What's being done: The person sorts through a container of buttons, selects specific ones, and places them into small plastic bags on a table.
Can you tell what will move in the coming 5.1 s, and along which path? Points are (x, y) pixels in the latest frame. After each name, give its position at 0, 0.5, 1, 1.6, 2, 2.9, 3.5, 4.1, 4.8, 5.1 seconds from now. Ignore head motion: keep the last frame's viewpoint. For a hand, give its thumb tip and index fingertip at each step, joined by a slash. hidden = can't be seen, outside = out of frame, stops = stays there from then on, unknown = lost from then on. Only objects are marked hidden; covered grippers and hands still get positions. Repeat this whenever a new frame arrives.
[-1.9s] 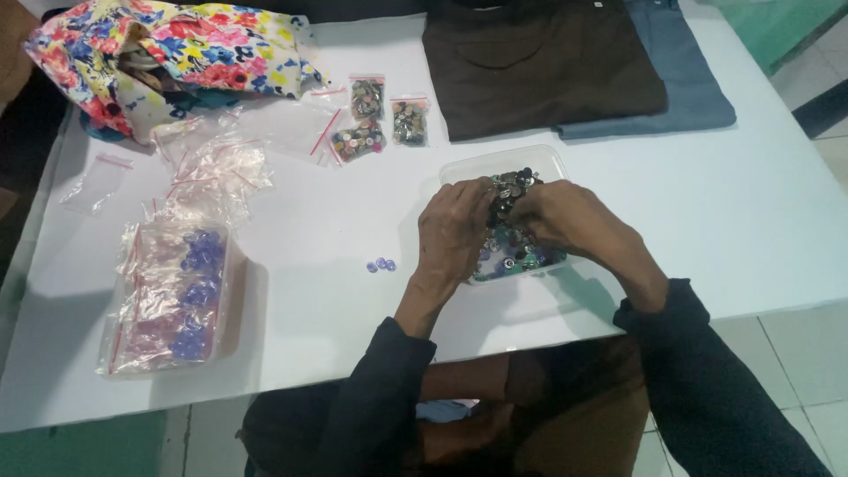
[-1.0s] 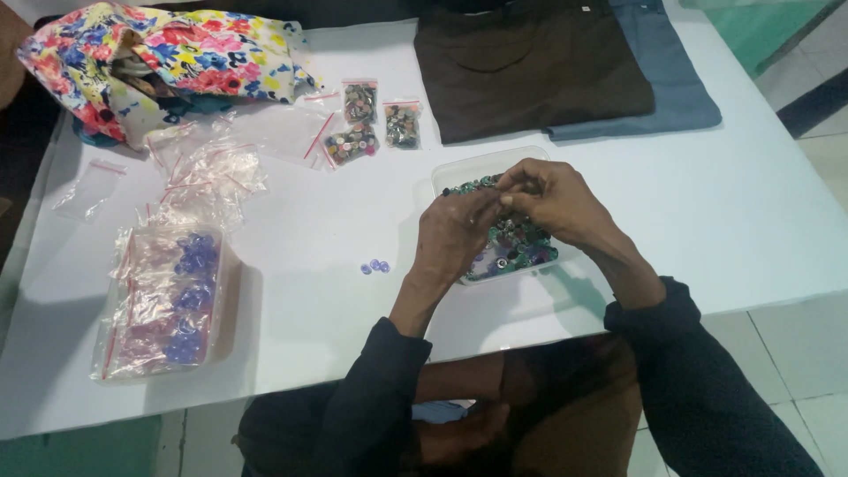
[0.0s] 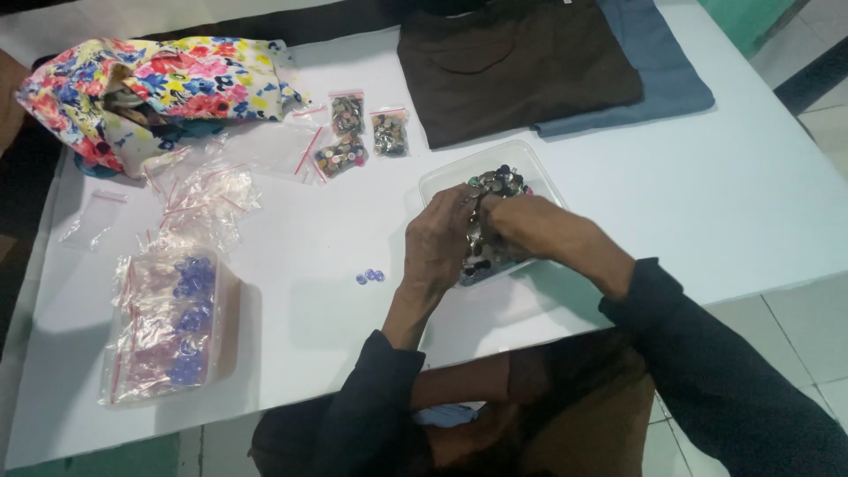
left hand: (472, 205)/(474, 193) (473, 199)/(473, 192) (465, 196)/(462, 185) (468, 194)/(462, 184) (465, 195)/(461, 183) (471, 192)/(464, 190) (360, 312)/(355, 308) (365, 313)/(351, 294) stops
right hand: (509, 247)/(501, 232) (506, 223)/(490, 213) (508, 243)/(514, 252) (513, 218)/(478, 205) (498, 237)/(484, 236) (473, 196)/(464, 186) (382, 307)/(384, 302) (368, 308)/(376, 278) stops

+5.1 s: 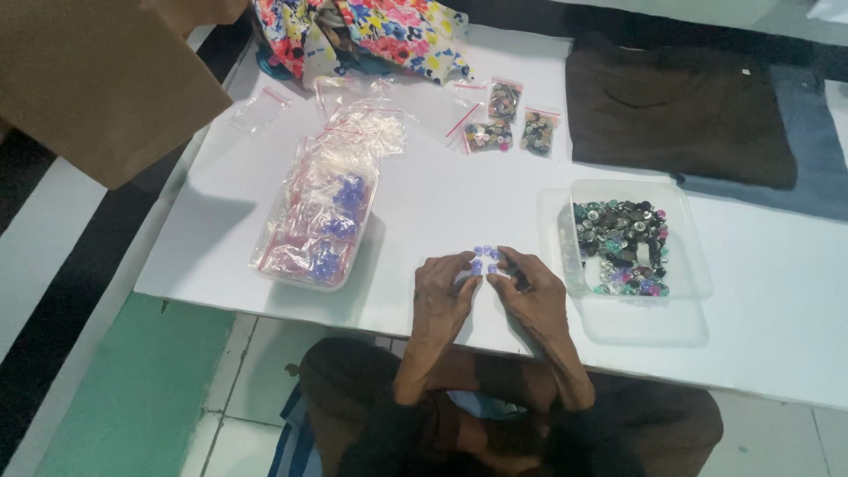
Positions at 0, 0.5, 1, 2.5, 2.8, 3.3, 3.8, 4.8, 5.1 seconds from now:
left hand: (483, 276)/(476, 261) (481, 272)/(476, 257) (487, 272)/(476, 250) (593, 242)/(609, 229) (600, 243)/(602, 251) (613, 239)/(609, 250) (657, 231)/(659, 228) (481, 282)/(485, 265) (479, 278)/(482, 253)
right hand: (487, 275)/(501, 247) (489, 270)/(501, 246) (490, 271)/(502, 246) (611, 264)/(610, 261) (641, 250)/(627, 244) (646, 246)/(639, 235) (663, 230)/(661, 214) (495, 284)/(502, 273) (487, 278)/(503, 239)

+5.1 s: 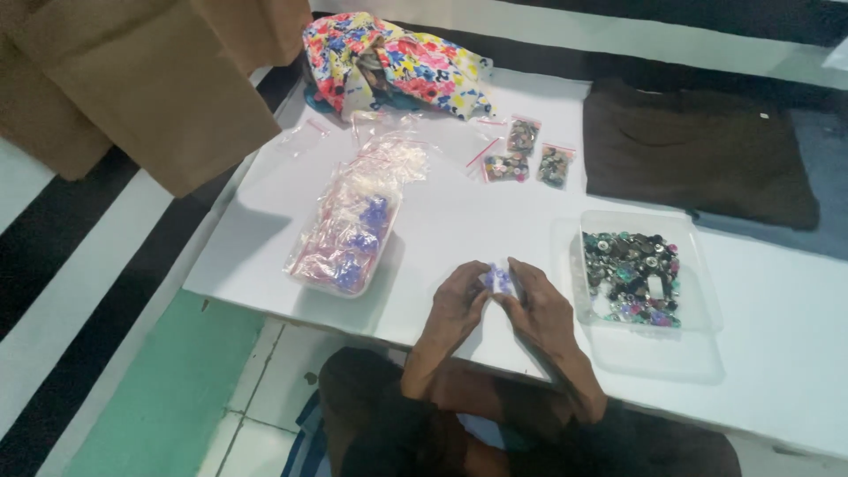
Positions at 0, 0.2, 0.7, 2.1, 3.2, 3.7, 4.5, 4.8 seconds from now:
small clear zip bag: hidden hidden hidden hidden (475, 234) (477, 264) (484, 270) (472, 268)
left hand: (486, 294)/(490, 270) (481, 287)/(491, 269) (463, 287)/(471, 268) (436, 241)/(424, 218) (450, 244)/(452, 234) (476, 257)/(470, 258) (478, 269)/(480, 262) (476, 267)/(470, 266)
right hand: (494, 295)/(511, 259) (489, 288)/(499, 264) (500, 283)/(508, 257) (432, 177)/(432, 175) (505, 229)/(495, 225) (474, 274)/(480, 253) (499, 257)/(495, 240) (489, 260)/(501, 242)

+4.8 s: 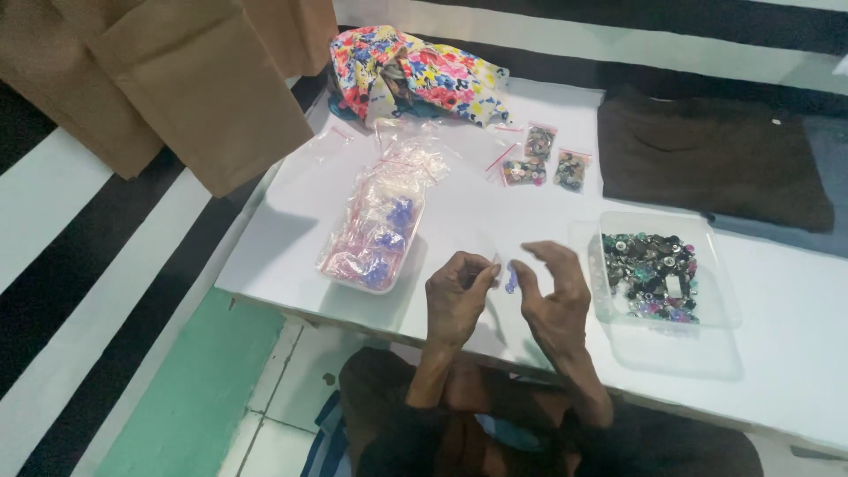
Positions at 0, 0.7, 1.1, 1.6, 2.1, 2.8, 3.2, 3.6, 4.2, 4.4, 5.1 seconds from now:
small clear zip bag: (497, 270) (502, 280) (512, 277) (528, 280) (529, 281) (500, 274) (501, 273) (502, 269) (501, 268) (488, 263) (503, 266)
left hand: (501, 269)/(495, 268) (490, 273)/(491, 278) (489, 276)/(497, 276) (521, 301)/(538, 280) (520, 297)/(515, 292) (491, 281)/(491, 272) (491, 283)/(492, 273) (492, 280)/(494, 272) (495, 276)/(496, 267) (480, 272)/(480, 264) (497, 277)/(498, 268)
right hand: (513, 262)/(525, 244) (519, 282)/(502, 274) (532, 291)/(513, 292) (547, 289)/(536, 284) (545, 296)/(538, 291) (530, 287)/(526, 274) (523, 289)/(521, 281) (533, 275)/(534, 265) (517, 260)/(511, 246) (532, 267)/(528, 248) (511, 259)/(510, 245)

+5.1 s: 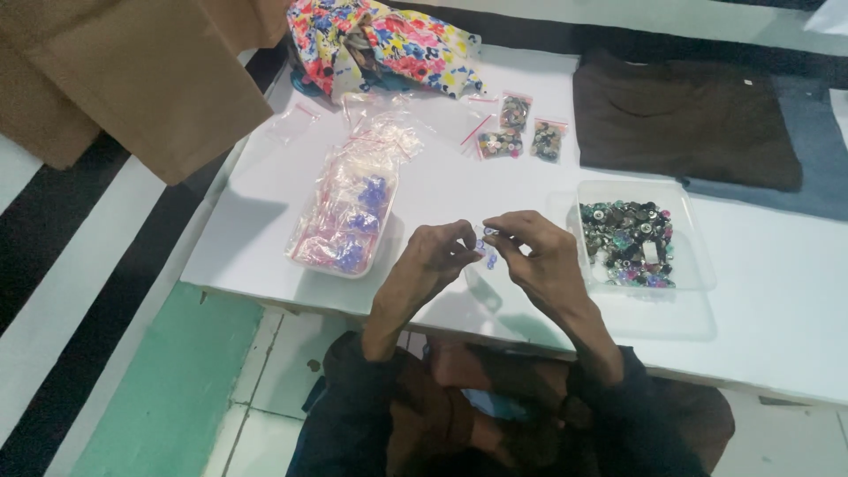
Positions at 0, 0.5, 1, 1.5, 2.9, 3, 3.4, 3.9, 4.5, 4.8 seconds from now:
small clear zip bag: (481, 245) (471, 243) (464, 242) (475, 241) (486, 249) (489, 246) (496, 254) (496, 260) (482, 281) (425, 229)
bunch of purple buttons: (488, 253) (487, 253) (491, 259) (476, 243) (486, 256) (487, 258) (491, 266) (496, 278) (483, 297) (434, 248)
left hand: (475, 257)/(476, 248) (467, 254)/(464, 246) (459, 255)/(456, 248) (472, 255)/(469, 247) (475, 260)/(472, 255) (483, 258)/(481, 254) (492, 273)/(492, 206) (491, 271)/(481, 245) (475, 262)/(469, 256) (391, 214)/(388, 221)
right hand: (488, 237)/(487, 223) (503, 224)/(497, 214) (502, 253)/(491, 243) (480, 237)/(470, 225) (498, 265)/(490, 257) (497, 273)/(489, 262) (506, 260)/(502, 259) (514, 254)/(508, 228) (479, 265)/(470, 250) (435, 237)/(434, 213)

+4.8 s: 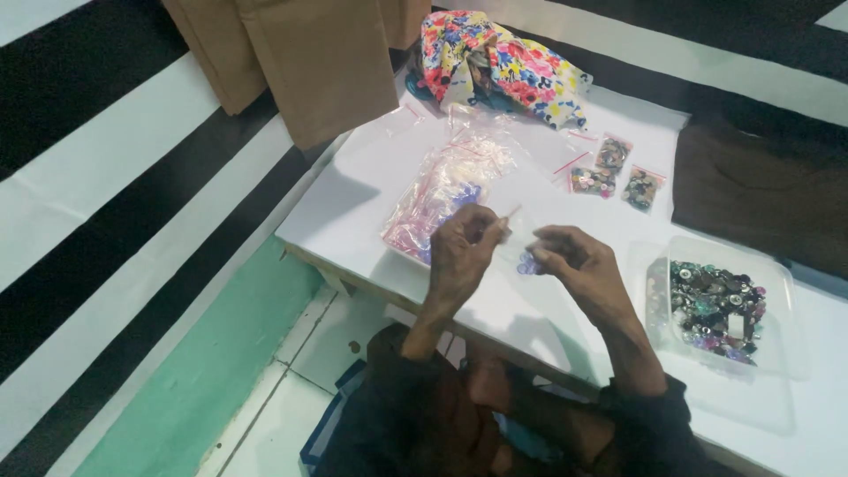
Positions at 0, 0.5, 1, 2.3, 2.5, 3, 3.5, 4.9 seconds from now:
small clear zip bag: (522, 244) (445, 198) (445, 211) (455, 191) stops
bunch of purple buttons: (529, 264) (464, 199) (451, 219) (468, 200) stops
left hand: (504, 222)/(499, 227) (426, 192)/(426, 175) (424, 204)/(434, 184) (636, 240)/(650, 234) (725, 302)/(737, 295) (693, 300)/(718, 284) (717, 284)/(766, 265) (700, 302)/(711, 302)
right hand: (535, 254)/(535, 231) (471, 208)/(474, 184) (457, 221)/(454, 192) (695, 252)/(687, 244) (757, 314)/(739, 311) (777, 315)/(740, 303) (762, 350)/(730, 346) (769, 312)/(752, 301)

